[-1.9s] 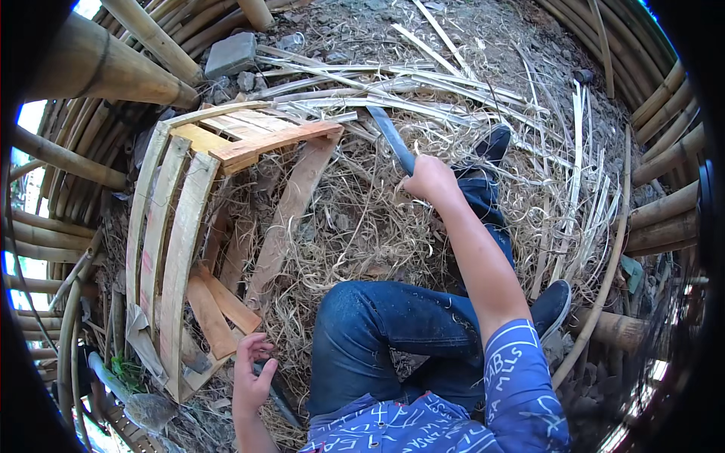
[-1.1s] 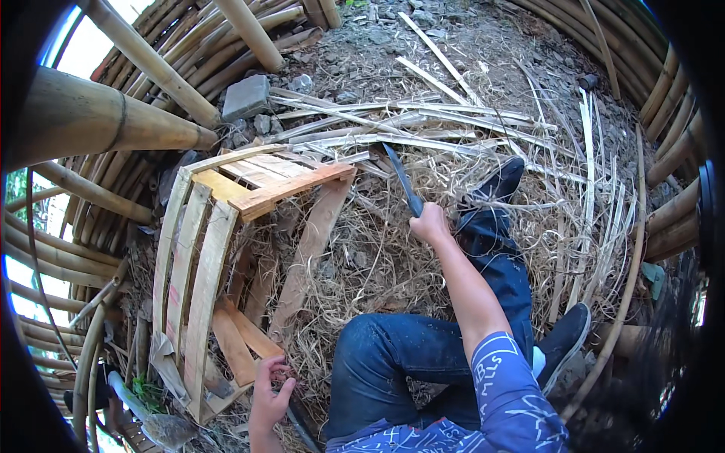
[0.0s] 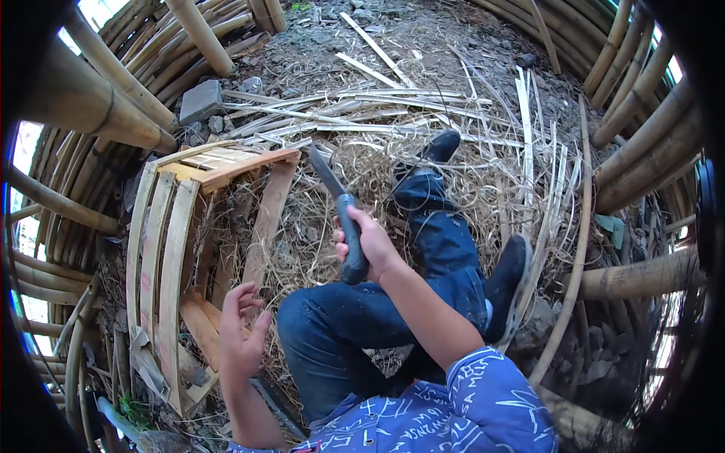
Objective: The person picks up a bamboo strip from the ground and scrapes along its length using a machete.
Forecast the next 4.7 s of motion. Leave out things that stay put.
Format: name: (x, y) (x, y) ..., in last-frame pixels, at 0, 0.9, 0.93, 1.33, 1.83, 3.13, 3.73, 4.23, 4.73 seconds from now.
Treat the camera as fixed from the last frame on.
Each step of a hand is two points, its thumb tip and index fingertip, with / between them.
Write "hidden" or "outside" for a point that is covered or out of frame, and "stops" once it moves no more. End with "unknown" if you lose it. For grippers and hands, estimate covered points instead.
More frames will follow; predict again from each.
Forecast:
machete with dark handle: (339, 195) (306, 213) (311, 211) (297, 232) (295, 230) (193, 356) (218, 346) (445, 290) (449, 298)
long pale bamboo strip: hidden hidden hidden (416, 100) (413, 101) (364, 290) (376, 280) (376, 280) (341, 276)
left hand: (269, 308)/(256, 280) (290, 242)/(292, 252) (290, 243)/(291, 252) (276, 270)/(273, 273) (273, 264)/(261, 270) (193, 400)/(196, 398) (222, 420)/(219, 411) (369, 365)/(356, 342) (252, 394)/(240, 390)
right hand: (349, 204)/(336, 218) (393, 189)/(394, 181) (401, 172)/(403, 168) (388, 111)/(393, 101) (391, 105)/(390, 102) (267, 398)/(269, 395) (367, 349)/(366, 324) (393, 355)/(391, 341) (413, 365)/(417, 359)

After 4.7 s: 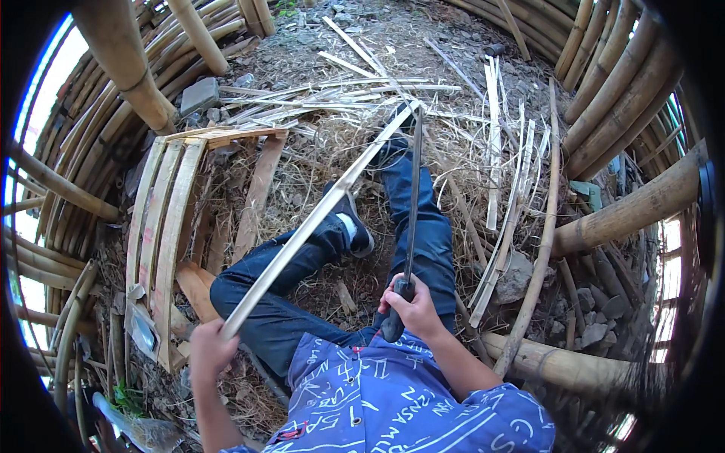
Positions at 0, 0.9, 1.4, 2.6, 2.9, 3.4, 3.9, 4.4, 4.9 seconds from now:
machete with dark handle: (412, 221) (345, 223) (337, 226) (306, 256) (287, 289) (303, 276) (407, 182) (280, 317) (313, 270)
long pale bamboo strip: (319, 213) (277, 161) (318, 224) (353, 222) (356, 227) (354, 228) (352, 239) (355, 231) (352, 230)
left hand: (238, 334)/(227, 332) (266, 307)/(257, 304) (307, 308)/(303, 293) (336, 319)/(336, 327) (344, 325)/(339, 322) (342, 331)/(333, 327) (325, 361)/(315, 357) (334, 344)/(332, 330) (334, 341)/(323, 335)
right hand: (387, 289)/(391, 284) (370, 334)/(379, 320) (359, 311)/(364, 302) (352, 307)/(357, 300) (355, 310)/(358, 300) (374, 287)/(377, 274) (436, 221)/(441, 219) (353, 326)/(355, 312) (382, 274)/(383, 262)

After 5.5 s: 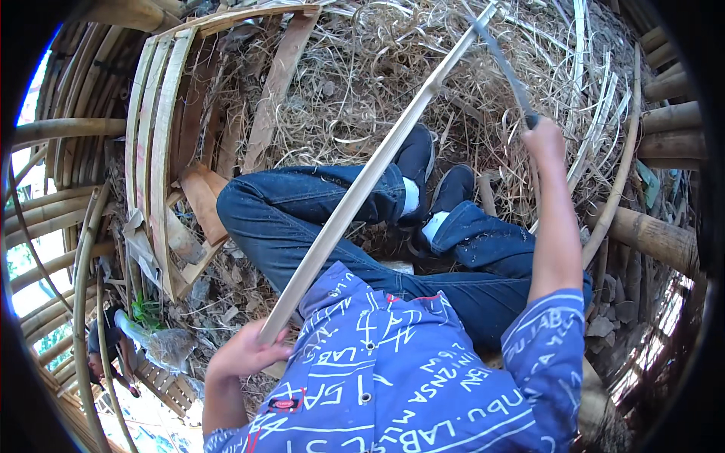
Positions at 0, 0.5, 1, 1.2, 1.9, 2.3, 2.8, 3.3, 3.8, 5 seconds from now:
machete with dark handle: (507, 72) (477, 123) (283, 217) (286, 230) (301, 223) (333, 161) (366, 143) (360, 130) (369, 129) (323, 193)
long pale bamboo strip: (376, 166) (355, 122) (387, 109) (389, 111) (383, 117) (367, 127) (384, 131) (384, 125) (392, 115) (380, 127)
left hand: (292, 352)/(279, 340) (293, 290)/(288, 296) (332, 270)/(325, 270) (344, 280)/(330, 268) (340, 287)/(325, 275) (327, 301)/(314, 288) (322, 285)/(314, 296) (316, 281)/(315, 294) (316, 274)/(316, 289) (305, 292)/(305, 305)
right hand: (526, 130)/(532, 127) (482, 156)/(484, 152) (363, 252)/(370, 238) (369, 248)/(376, 232) (383, 222)/(386, 201) (418, 185)/(429, 170) (429, 196)/(438, 186) (430, 165)/(438, 154) (426, 169)/(433, 160) (405, 185)/(408, 176)

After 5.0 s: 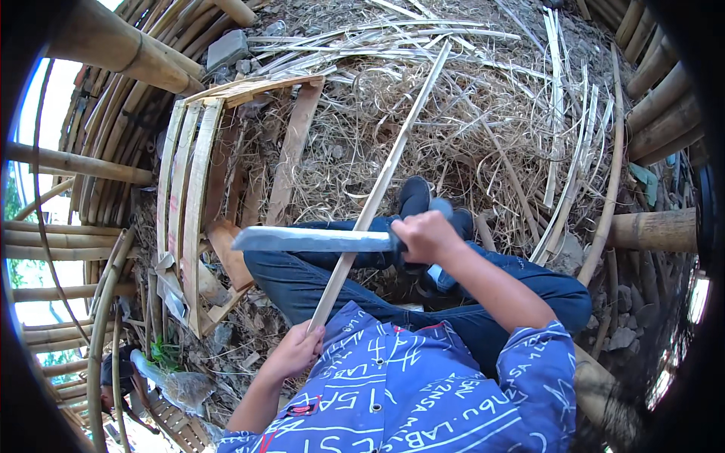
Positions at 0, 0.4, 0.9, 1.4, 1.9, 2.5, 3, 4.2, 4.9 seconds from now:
machete with dark handle: (338, 240) (399, 153) (402, 154) (415, 144) (373, 235) (326, 267) (406, 164) (398, 130) (354, 198)
left hand: (322, 325)/(322, 337) (316, 332)/(314, 344) (317, 335)/(316, 347) (324, 332)/(323, 343) (336, 309)/(324, 312) (365, 319)/(345, 307) (357, 344)/(340, 328) (327, 362)/(310, 347) (326, 355)/(308, 346)
right hand: (408, 230)/(410, 222) (445, 186)/(450, 177) (452, 183)/(456, 177) (428, 204)/(432, 204) (392, 244)/(395, 241) (394, 274)/(398, 260) (459, 190)/(464, 179) (443, 159)/(448, 150) (429, 201)/(432, 190)

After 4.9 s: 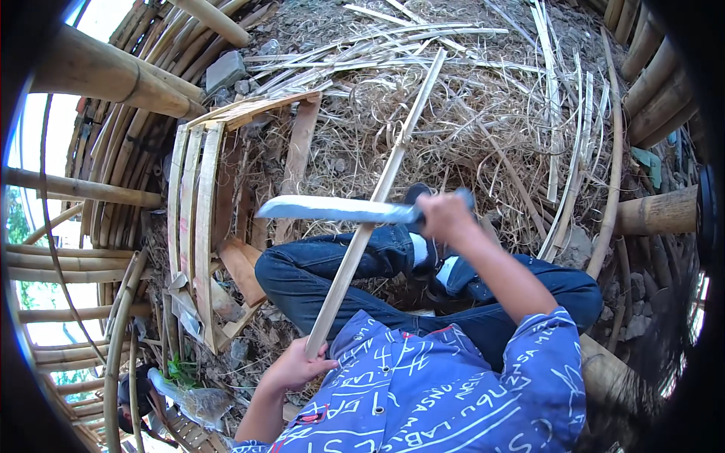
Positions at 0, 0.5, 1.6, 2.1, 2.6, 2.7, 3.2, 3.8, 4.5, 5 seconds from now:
machete with dark handle: (359, 211) (412, 149) (316, 286) (329, 269) (429, 152) (423, 153) (315, 286) (402, 158) (325, 279) (338, 262)
long pale bamboo strip: (377, 199) (389, 204) (386, 184) (382, 189) (379, 196) (381, 193) (384, 186) (384, 196) (379, 200) (373, 208)
left hand: (338, 364)/(320, 356) (333, 370)/(315, 365) (353, 319)/(343, 312) (347, 320)/(339, 313) (342, 339)/(331, 333) (343, 337)/(331, 331) (349, 325)/(338, 317) (352, 337)/(340, 329) (356, 330)/(344, 319) (354, 333)/(341, 321)
right hand: (432, 209)/(435, 197) (451, 189)/(454, 183) (384, 291)/(388, 278) (400, 265)/(404, 250) (475, 195)/(480, 188) (463, 203)/(469, 198) (381, 306)/(385, 293) (453, 200)/(459, 195) (395, 278)/(399, 264) (410, 260)/(413, 244)

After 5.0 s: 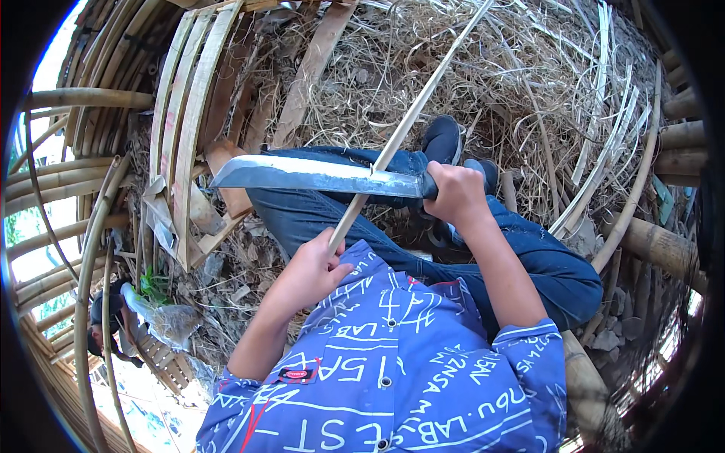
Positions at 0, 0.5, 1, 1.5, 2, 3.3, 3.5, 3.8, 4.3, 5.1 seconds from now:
machete with dark handle: (346, 179) (374, 160) (403, 155) (341, 179) (351, 147) (425, 130) (360, 164) (311, 228) (360, 184) (481, 105)
long pale bamboo strip: (404, 125) (400, 130) (400, 136) (416, 123) (415, 121) (419, 126) (423, 130) (425, 141) (421, 151) (408, 158)
left hand: (353, 266)/(340, 251) (342, 273)/(331, 257) (326, 286)/(314, 271) (346, 280)/(333, 267) (334, 280)/(323, 268) (346, 295)/(334, 274) (354, 298)/(342, 275) (368, 302)/(354, 280) (368, 305)/(357, 280) (349, 319)/(338, 294)
right hand: (427, 194)/(435, 177) (456, 180)/(464, 168) (476, 179)/(482, 170) (419, 192)/(427, 178) (433, 160)/(440, 147) (423, 210)/(428, 216) (413, 234)/(418, 230) (392, 254)/(401, 241) (442, 204)/(451, 190) (516, 168)/(521, 163)

